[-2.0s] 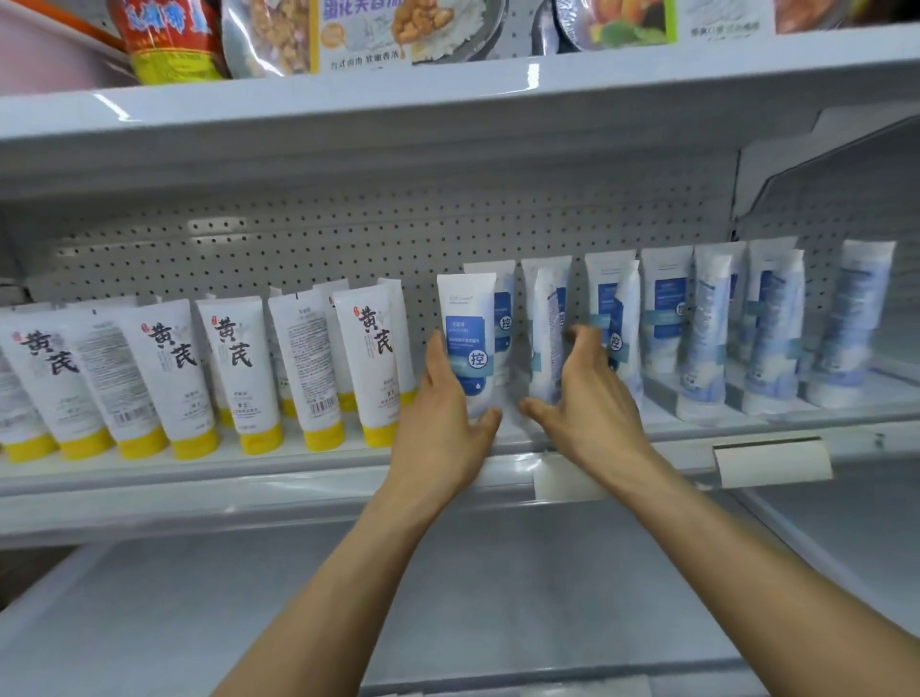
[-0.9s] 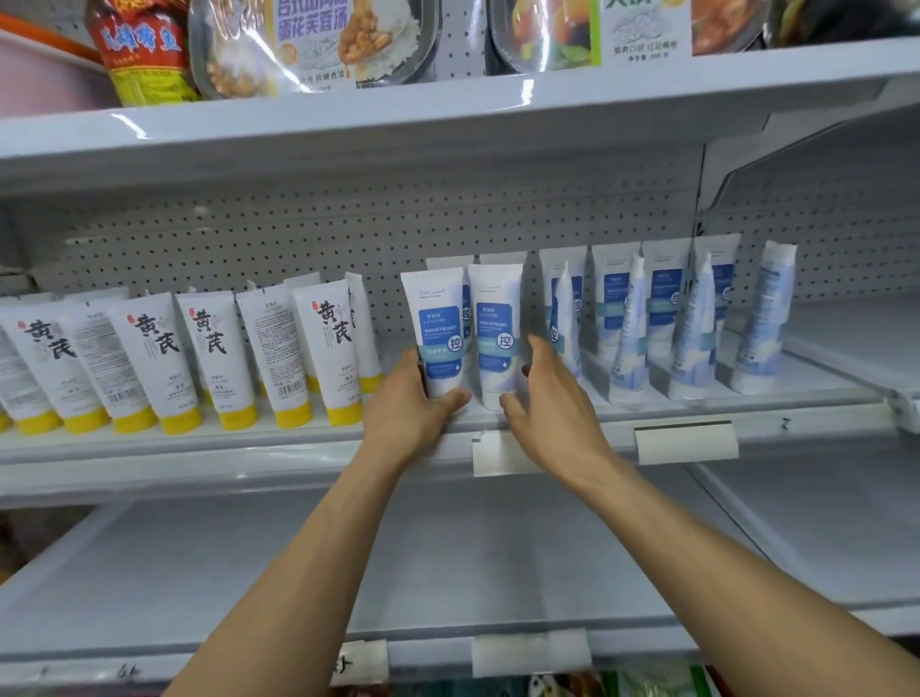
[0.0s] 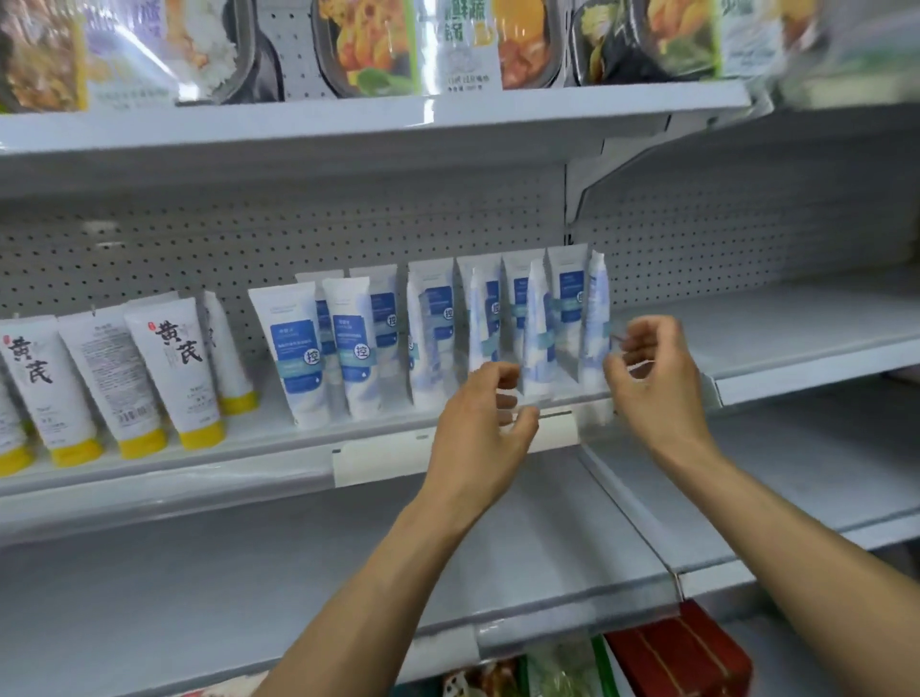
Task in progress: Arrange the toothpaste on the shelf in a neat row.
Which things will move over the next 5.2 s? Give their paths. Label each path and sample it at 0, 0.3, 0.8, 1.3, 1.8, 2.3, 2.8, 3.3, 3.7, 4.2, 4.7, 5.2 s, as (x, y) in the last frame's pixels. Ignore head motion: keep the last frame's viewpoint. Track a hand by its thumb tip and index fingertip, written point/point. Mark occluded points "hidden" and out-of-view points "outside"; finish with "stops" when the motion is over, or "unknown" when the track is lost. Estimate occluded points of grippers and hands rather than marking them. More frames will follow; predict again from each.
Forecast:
white and blue tube: (423, 345) (423, 345) (423, 345) (423, 345) (423, 345) (423, 345) (424, 334) (428, 335) (427, 333) (434, 332) stops
white and blue tube: (479, 328) (479, 328) (479, 328) (479, 328) (479, 328) (479, 328) (483, 331) (481, 330) (482, 329) (492, 325) stops
white and blue tube: (536, 331) (539, 320) (553, 317) (550, 315) (554, 315) stops
white and blue tube: (595, 322) (592, 322) (606, 311) (609, 309) (606, 310) (615, 310) stops
left hand: (534, 403)/(524, 368) (565, 372)/(523, 329) (577, 361)/(536, 325) (579, 361)/(543, 330) (578, 361)/(542, 326) (586, 379)/(546, 339) (454, 387)/(410, 338) (452, 380)/(420, 341) (447, 383)/(419, 345) (459, 378)/(419, 343) (467, 376)/(423, 347) (466, 376)/(422, 349)
right hand: (609, 353)/(625, 328) (590, 368)/(606, 308) (588, 363)/(608, 323) (596, 360)/(611, 325) (596, 360)/(614, 326) (620, 344)/(640, 305) (487, 379)/(494, 321) (462, 390)/(484, 332) (471, 383)/(488, 344) (482, 375)/(505, 349) (487, 377)/(511, 350) (489, 379)/(515, 352)

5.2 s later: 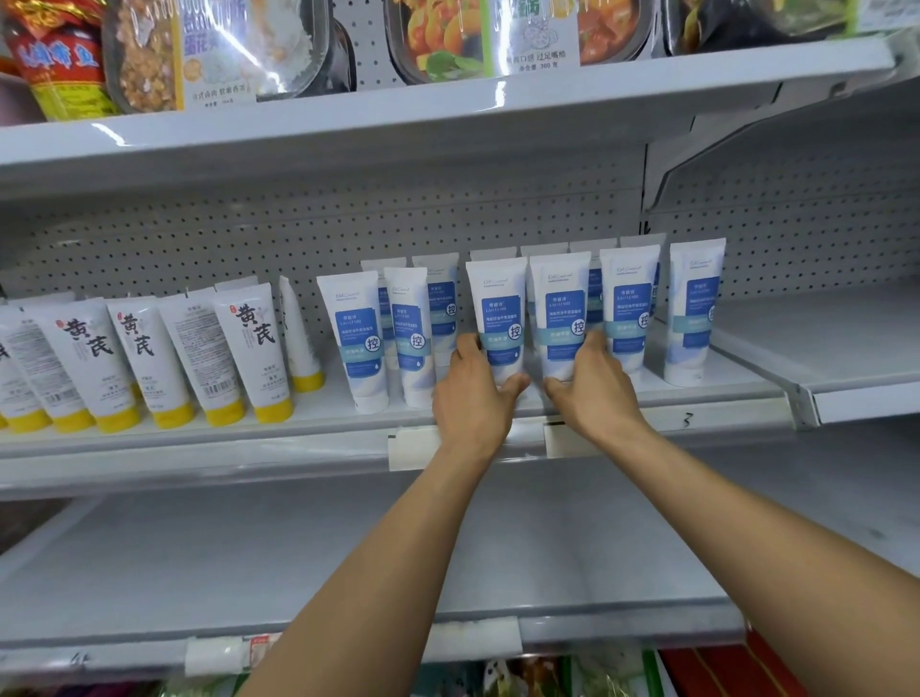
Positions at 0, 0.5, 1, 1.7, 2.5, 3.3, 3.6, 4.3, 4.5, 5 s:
white and blue tube: (411, 336) (411, 336) (411, 336) (430, 330) stops
left hand: (524, 371)/(480, 341) (518, 384)/(475, 337) (375, 380)/(316, 343) (386, 380)/(367, 353) (394, 381)/(372, 351) (440, 402)/(426, 363) (464, 418)/(445, 378) (467, 410)/(451, 372) (466, 413)/(450, 371) (453, 421)/(442, 390)
right hand: (548, 375)/(577, 348) (549, 385)/(585, 331) (430, 377)/(447, 343) (415, 381)/(444, 350) (417, 382)/(446, 351) (507, 391)/(501, 381) (485, 408)/(486, 372) (470, 409)/(479, 381) (473, 414)/(478, 382) (513, 432)/(503, 401)

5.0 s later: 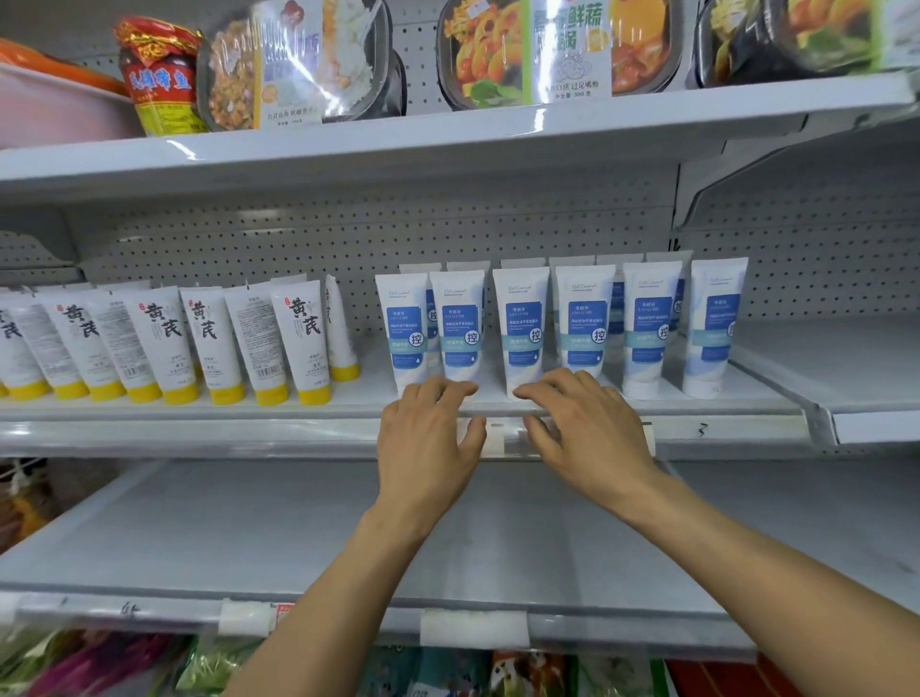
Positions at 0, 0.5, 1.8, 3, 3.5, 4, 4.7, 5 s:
left hand: (476, 414)/(468, 385) (292, 355)/(305, 345) (306, 292)/(311, 284) (304, 294)/(311, 290) (233, 293)/(263, 282) (269, 284)/(271, 291) (270, 297)/(280, 287) (273, 297)/(283, 288)
right hand: (532, 428)/(524, 399) (375, 338)/(366, 324) (335, 293)/(336, 288) (337, 293)/(343, 291) (288, 276)/(300, 273) (281, 296)/(291, 289) (290, 300)/(294, 295) (291, 300)/(291, 294)

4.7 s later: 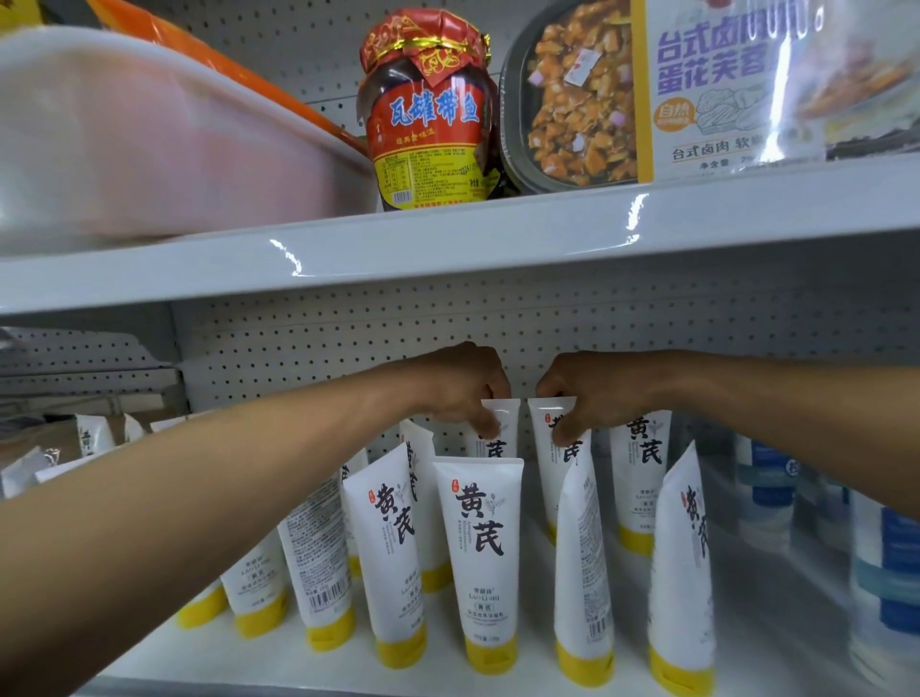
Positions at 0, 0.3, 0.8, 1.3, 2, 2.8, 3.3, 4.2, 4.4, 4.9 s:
white tube with yellow cap: (558, 460) (555, 462) (558, 458) (554, 438) stops
white tube with yellow cap: (494, 443) (497, 441) (495, 437) (489, 435) (483, 458) (471, 457) (483, 445) stops
white tube with yellow cap: (424, 500) (424, 500) (424, 500) (424, 500) (412, 461) (407, 451) (415, 461) (419, 467) (417, 465) (425, 458)
white tube with yellow cap: (351, 464) (351, 464) (351, 464) (351, 464) (351, 464) (351, 464) (360, 469) (367, 439) (368, 436) (357, 453)
left hand: (501, 434)/(504, 414) (504, 434)/(507, 414) (497, 410)/(508, 392) (389, 437)/(427, 405) (420, 434)/(424, 423) (411, 391)/(429, 386) (355, 454)/(371, 443) (369, 440)/(377, 423) (369, 442)/(379, 424) (338, 379)/(355, 366)
right hand: (545, 443)/(552, 436) (547, 444)/(552, 436) (539, 434)/(540, 422) (481, 413)/(477, 393) (481, 433)/(487, 430) (451, 412)/(456, 405) (403, 431)/(421, 427) (410, 436)/(419, 430) (414, 432)/(421, 419) (400, 394)/(388, 380)

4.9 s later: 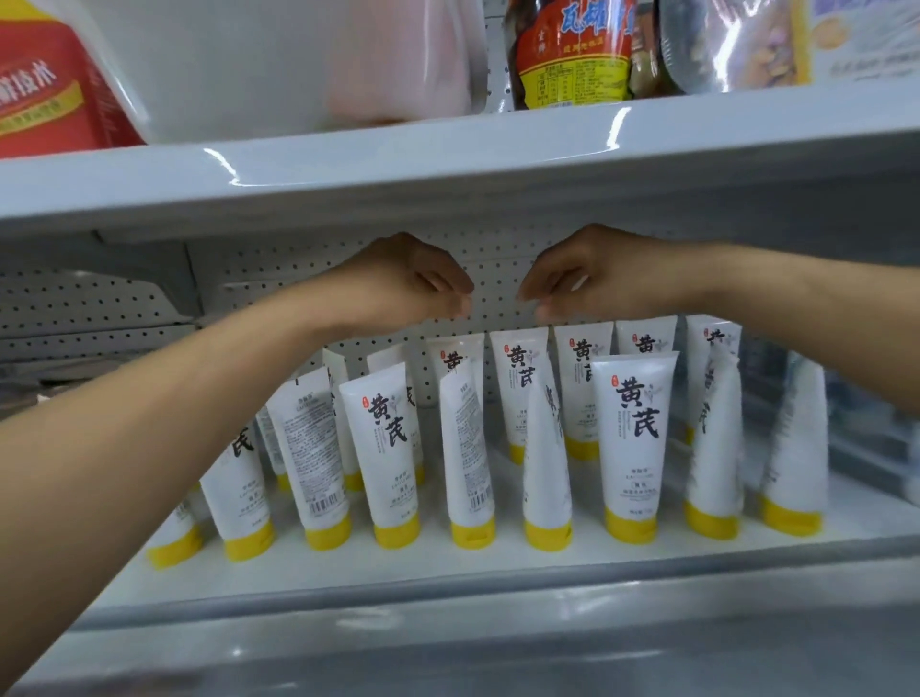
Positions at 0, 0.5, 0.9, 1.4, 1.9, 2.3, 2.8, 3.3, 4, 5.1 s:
white tube with yellow cap: (798, 443) (798, 443) (798, 443) (788, 431) (807, 428) (802, 426) (800, 422) (829, 457) stops
left hand: (470, 298)/(478, 287) (709, 312)/(690, 264) (808, 415)/(771, 363) (737, 503)/(681, 423) (751, 501)/(682, 426) (751, 485)/(683, 450) (754, 484)/(690, 460) (735, 533)/(690, 488) (583, 501)/(522, 459) (582, 510)/(528, 451)
right hand: (534, 308)/(514, 298) (746, 284)/(714, 277) (829, 356)/(818, 288) (780, 495)/(765, 426) (804, 502)/(798, 444) (800, 497)/(798, 440) (799, 496)/(808, 439) (864, 501)/(895, 430) (618, 508)/(667, 426) (618, 506)/(665, 445)

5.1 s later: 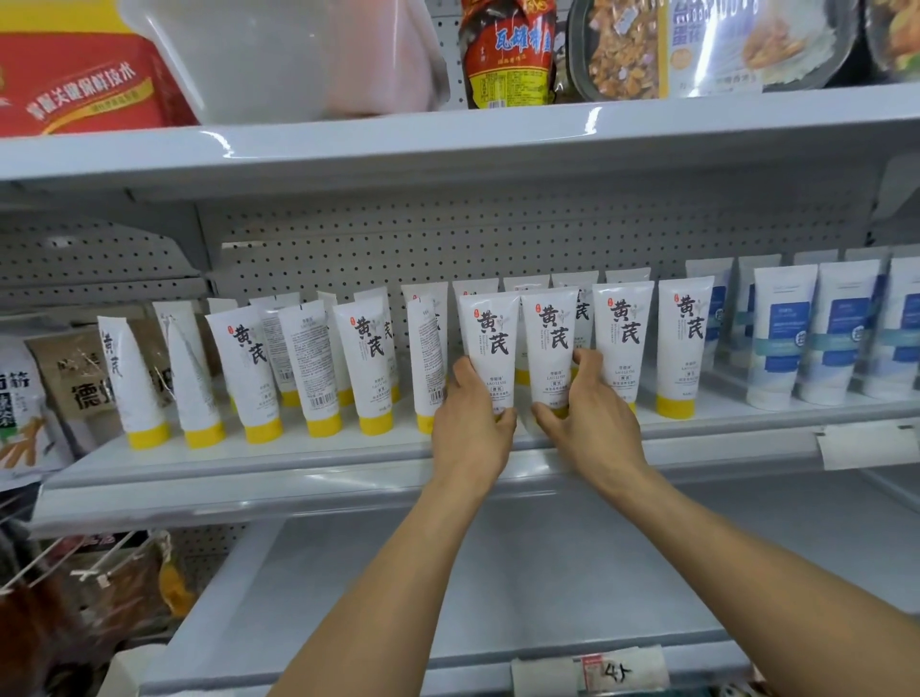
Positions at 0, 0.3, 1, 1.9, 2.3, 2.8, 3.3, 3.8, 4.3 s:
white tube with yellow cap: (381, 323) (381, 323) (381, 323) (381, 323) (381, 323) (381, 323) (381, 323) (381, 323) (365, 335)
white tube with yellow cap: hidden hidden hidden hidden hidden hidden (342, 320) (342, 320) (326, 340)
left hand: (511, 404)/(474, 363) (507, 409)/(466, 358) (375, 362)/(366, 335) (370, 318)/(370, 302) (360, 330)/(367, 322) (360, 320)/(363, 320) (291, 273)/(308, 267) (316, 309)/(344, 295) (325, 315)/(332, 298)
right hand: (536, 401)/(571, 357) (537, 404)/(570, 356) (427, 306)/(434, 299) (416, 327)/(417, 321) (410, 335)/(414, 336) (406, 334)/(410, 333) (398, 267)/(389, 265) (378, 304)/(357, 296) (359, 308)/(371, 298)

